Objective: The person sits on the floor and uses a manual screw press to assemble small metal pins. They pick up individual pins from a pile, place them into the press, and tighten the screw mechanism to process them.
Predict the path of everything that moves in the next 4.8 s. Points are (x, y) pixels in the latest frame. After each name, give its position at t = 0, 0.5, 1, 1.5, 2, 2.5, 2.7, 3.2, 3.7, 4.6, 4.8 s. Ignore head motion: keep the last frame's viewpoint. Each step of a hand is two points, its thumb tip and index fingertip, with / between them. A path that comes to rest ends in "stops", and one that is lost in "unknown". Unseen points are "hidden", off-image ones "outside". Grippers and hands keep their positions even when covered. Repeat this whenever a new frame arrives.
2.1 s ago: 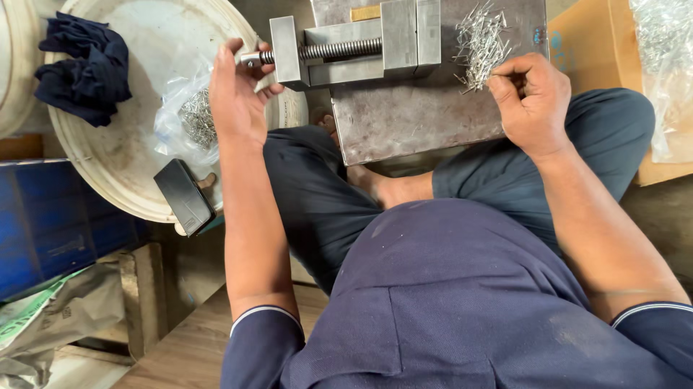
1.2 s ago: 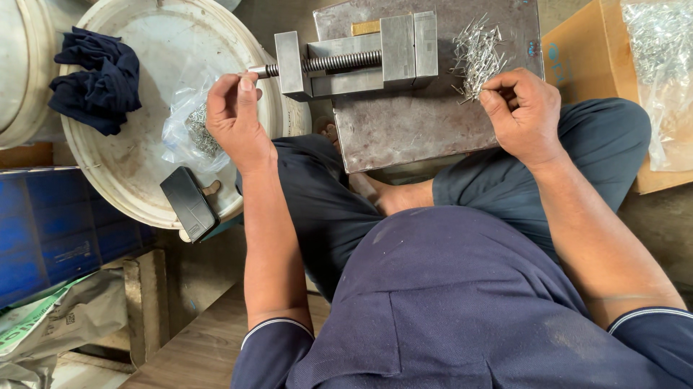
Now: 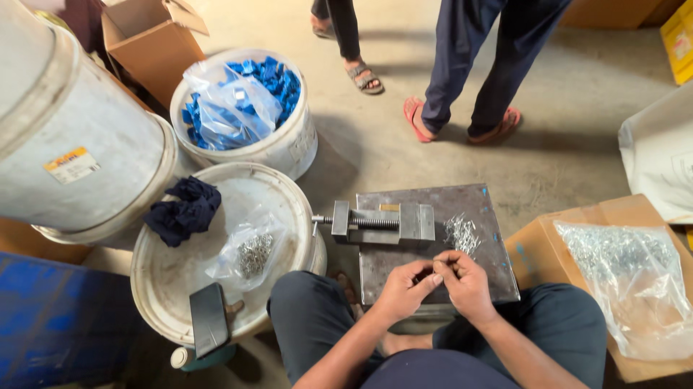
small metal pin: (435, 266) (442, 260) (436, 253) (431, 203) hidden hidden hidden hidden hidden hidden hidden
small metal pin: hidden hidden hidden hidden hidden (467, 251) (464, 244) (470, 254) (450, 249) (434, 201) (433, 201)
left hand: (438, 278)/(440, 267) (436, 263)/(437, 262) (436, 257)/(441, 266) (444, 254)/(453, 248) (442, 252)/(451, 247) (441, 248)/(448, 246) (441, 248)/(449, 245) (443, 250)/(450, 245) (447, 253)/(449, 257) (443, 250)/(448, 254) (443, 250)/(448, 253)
right hand: (438, 265)/(437, 259) (445, 260)/(445, 254) (441, 255)/(443, 249) (438, 202)/(440, 202) (475, 215)/(470, 210) (469, 258)/(471, 251) (467, 257)/(468, 254) (475, 256)/(476, 255) (461, 246)/(459, 249) (442, 200)/(442, 199) (440, 201)/(438, 198)

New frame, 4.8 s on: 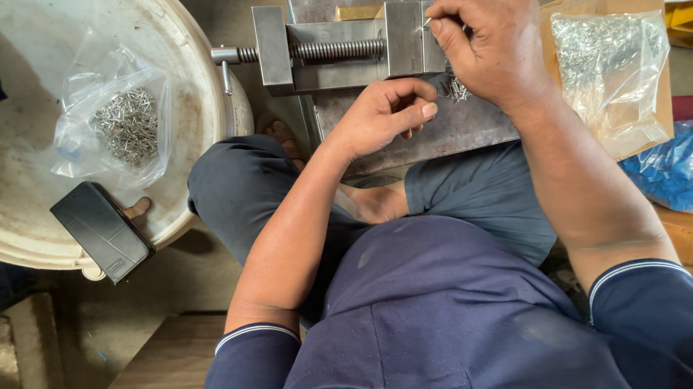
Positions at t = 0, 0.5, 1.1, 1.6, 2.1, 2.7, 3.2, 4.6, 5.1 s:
small metal pin: hidden hidden hidden (435, 92) (458, 81) (439, 100) (438, 105) (444, 31) (432, 29)
left hand: (435, 108)/(437, 110) (434, 109)/(437, 109) (429, 102)/(429, 106) (430, 104)/(431, 105) (428, 116)/(429, 110) (446, 117)/(438, 119) (443, 122)/(431, 121) stops
right hand: (438, 19)/(437, 14) (450, 23)/(441, 15) (450, 92)/(452, 88) (443, 95)/(447, 97) (454, 86)/(456, 87) (448, 88)/(453, 86) (445, 92)/(451, 90) (460, 28)/(468, 24) (448, 27)/(450, 26)

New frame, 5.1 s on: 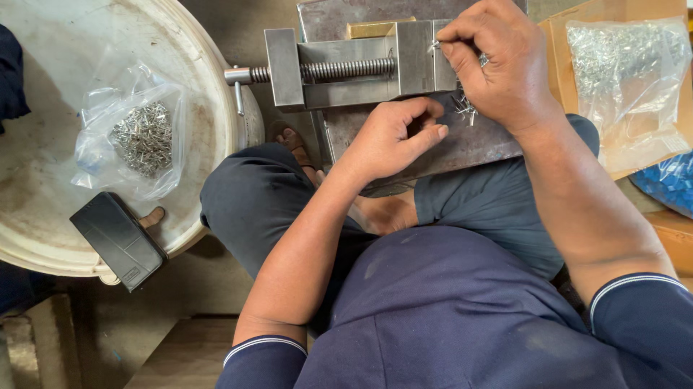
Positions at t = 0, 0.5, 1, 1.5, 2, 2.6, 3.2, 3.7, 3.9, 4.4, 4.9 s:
small metal pin: hidden (460, 116) (463, 119) (441, 127) (437, 120) (431, 50) (486, 102) (475, 118) stops
left hand: (443, 132)/(436, 123) (429, 124)/(425, 117) (432, 125)/(428, 117) (442, 130)/(442, 122) (433, 125)/(430, 142) (438, 137)/(434, 127) (222, 73)/(215, 69) (235, 74)/(221, 57) (230, 62)/(222, 49) (225, 48)/(240, 60) (222, 44)/(241, 65)
right hand: (450, 44)/(452, 43) (487, 111)/(487, 105) (469, 128)/(472, 124) (456, 125)/(452, 127) (444, 118)/(448, 112) (447, 46)/(451, 46) (496, 98)/(502, 98) (485, 115)/(491, 117) stops

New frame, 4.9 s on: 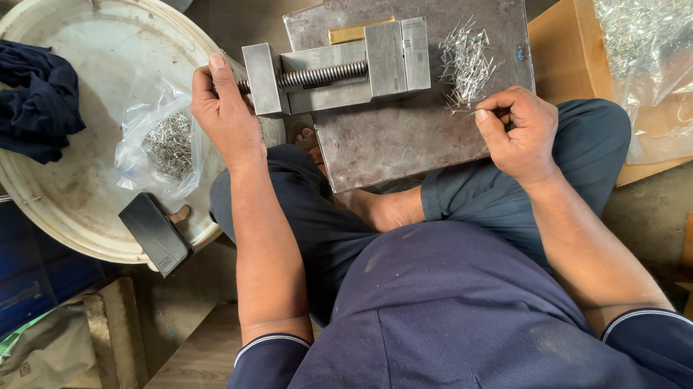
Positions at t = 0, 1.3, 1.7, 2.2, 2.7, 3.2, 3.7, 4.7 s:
steel vise screw with T-handle: (226, 89) (228, 86) (230, 85) (230, 85) (229, 78) (226, 77) (217, 74) (224, 98)
small metal pin: (471, 111) (469, 111) (468, 110) (468, 83) (399, 24) (402, 22) (396, 22) hidden
left hand: (212, 59)/(234, 76) (213, 53)/(235, 77) (218, 52)/(236, 75) (220, 53)/(237, 74) (176, 65)/(206, 46) (209, 47)/(215, 66) (199, 44)/(214, 59) (421, 142)/(420, 134)
right hand: (479, 107)/(486, 108) (479, 107)/(486, 108) (479, 106)/(485, 107) (468, 82)/(477, 85) (415, 24)/(406, 22) (413, 21)/(408, 20) (443, 19)/(432, 13) (472, 108)/(477, 106)

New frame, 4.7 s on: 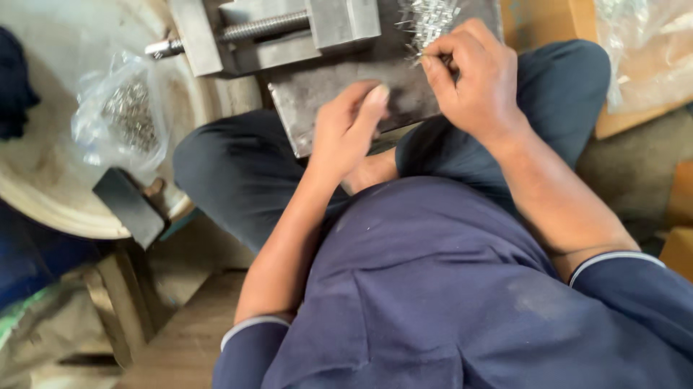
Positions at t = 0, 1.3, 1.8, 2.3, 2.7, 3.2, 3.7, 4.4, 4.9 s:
small metal pin: (418, 59) outside outside hidden hidden hidden hidden hidden hidden
small metal pin: hidden hidden hidden hidden (417, 69) (414, 65) (387, 73) (386, 73) (370, 6)
left hand: (380, 98)/(381, 91) (387, 90)/(389, 73) (390, 90)/(390, 72) (389, 85)/(390, 68) (382, 83)/(386, 71) (387, 86)/(387, 73) (384, 86)/(389, 86) (380, 83)/(391, 82) (390, 92)/(390, 75)
right hand: (430, 58)/(434, 55) outside outside outside (428, 73)/(429, 68) (416, 68)/(421, 65) (399, 65)/(402, 61) (405, 69)/(408, 66) outside/(398, 1)

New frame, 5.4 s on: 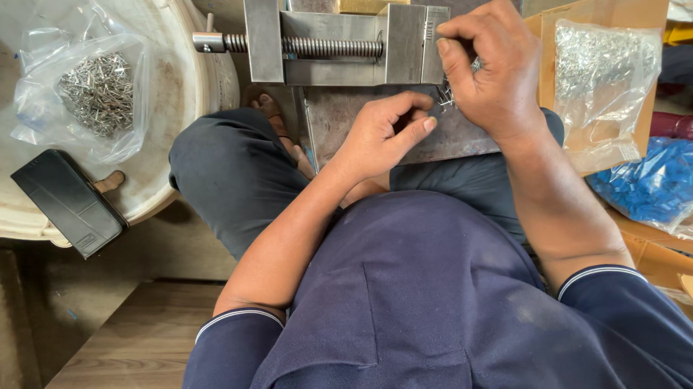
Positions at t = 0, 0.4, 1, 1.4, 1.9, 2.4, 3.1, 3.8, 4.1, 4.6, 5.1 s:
small metal pin: hidden (446, 101) (447, 100) (436, 106) (430, 112) (460, 42) (438, 21) hidden hidden hidden hidden
left hand: (433, 124)/(431, 109) (427, 117)/(425, 107) (432, 119)/(431, 106) (434, 120)/(433, 110) (427, 117)/(423, 125) (423, 114)/(427, 107) (420, 108)/(421, 110) (402, 97)/(404, 105) (407, 100)/(406, 109) (415, 104)/(412, 110) (436, 117)/(433, 116)
right hand: (452, 41)/(452, 38) (461, 102)/(463, 100) (449, 100)/(456, 101) (449, 99)/(444, 103) (439, 115)/(441, 103) (468, 49)/(472, 48) (463, 23)/(460, 18) (423, 114)/(421, 108) (421, 115)/(420, 107) (419, 106)/(427, 102) (453, 103)/(447, 110)

